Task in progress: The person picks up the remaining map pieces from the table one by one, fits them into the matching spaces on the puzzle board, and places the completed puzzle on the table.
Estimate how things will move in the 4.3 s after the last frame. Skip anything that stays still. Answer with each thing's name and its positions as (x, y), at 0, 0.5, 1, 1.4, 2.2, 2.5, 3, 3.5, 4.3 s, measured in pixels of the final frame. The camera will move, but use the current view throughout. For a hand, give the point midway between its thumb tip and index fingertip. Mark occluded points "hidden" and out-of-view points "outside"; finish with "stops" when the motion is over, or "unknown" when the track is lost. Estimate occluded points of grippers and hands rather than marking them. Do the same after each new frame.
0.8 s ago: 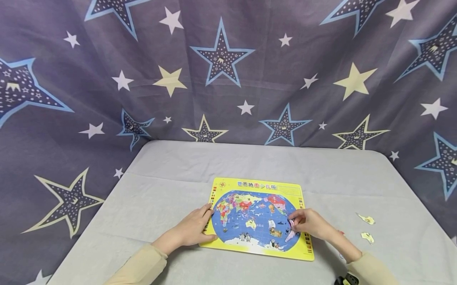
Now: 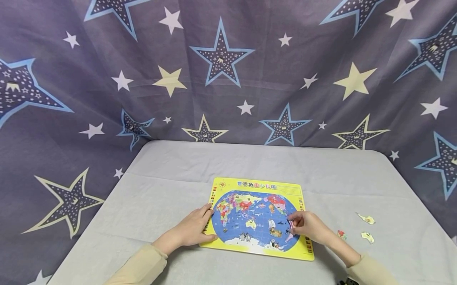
right hand: (283, 225) (283, 225) (283, 225) (283, 226) (284, 225) (287, 224) (294, 220) (302, 219) (322, 217)

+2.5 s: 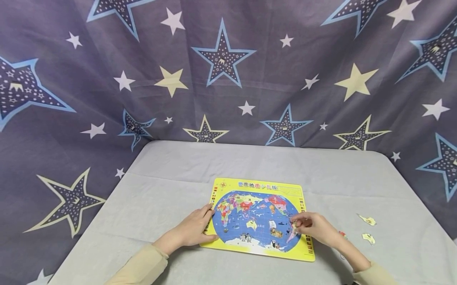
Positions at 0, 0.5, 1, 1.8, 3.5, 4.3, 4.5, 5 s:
right hand: (288, 224) (295, 221) (303, 220) (323, 218) (357, 216) (363, 218) stops

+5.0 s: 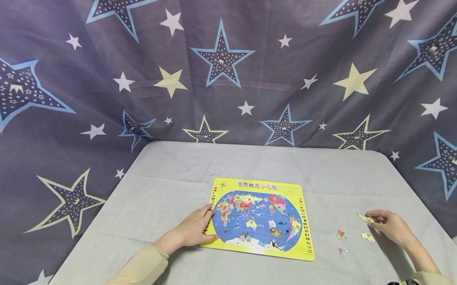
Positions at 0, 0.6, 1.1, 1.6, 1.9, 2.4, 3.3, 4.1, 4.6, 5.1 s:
yellow-green map puzzle piece with thin tail: (367, 219) (366, 219) (366, 219) (366, 219) (364, 218) (357, 214) (338, 210) (324, 211) (316, 211) (309, 214)
right hand: (362, 218) (361, 219) (361, 220) (360, 220) (359, 217) (354, 212) (334, 207) (319, 207) (312, 206) (305, 210)

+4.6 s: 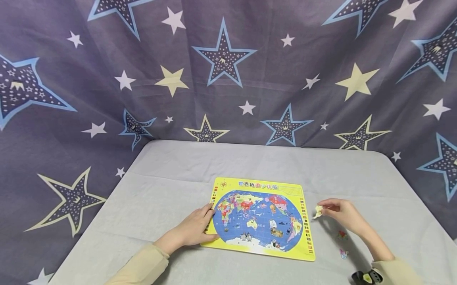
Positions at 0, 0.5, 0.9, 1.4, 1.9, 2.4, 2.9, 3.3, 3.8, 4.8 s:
yellow-green map puzzle piece with thin tail: (318, 211) (310, 215) (306, 218) (301, 221) (298, 223) stops
right hand: (314, 207) (306, 210) (302, 213) (297, 216) (295, 219) (292, 221) (291, 221) (291, 223) (290, 223) (289, 226)

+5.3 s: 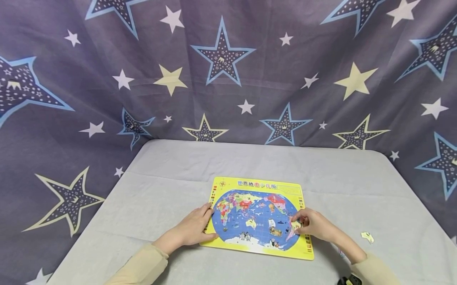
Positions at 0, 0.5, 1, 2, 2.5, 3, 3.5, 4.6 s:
right hand: (288, 225) (291, 224) (299, 224) (319, 231) (326, 241) (330, 248) (331, 250) (331, 251)

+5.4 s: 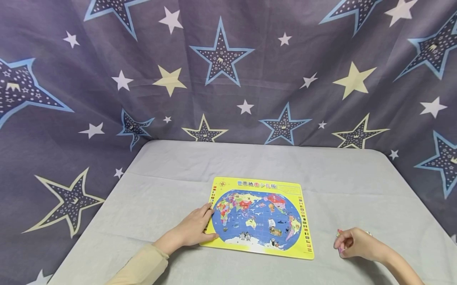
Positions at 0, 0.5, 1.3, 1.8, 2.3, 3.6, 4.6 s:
small pink and blue map puzzle piece: (341, 249) (337, 248) (332, 243) (323, 235) (308, 228) (274, 220) (248, 216)
right hand: (331, 251) (328, 249) (324, 243) (313, 234) (301, 227) (268, 219) (243, 216)

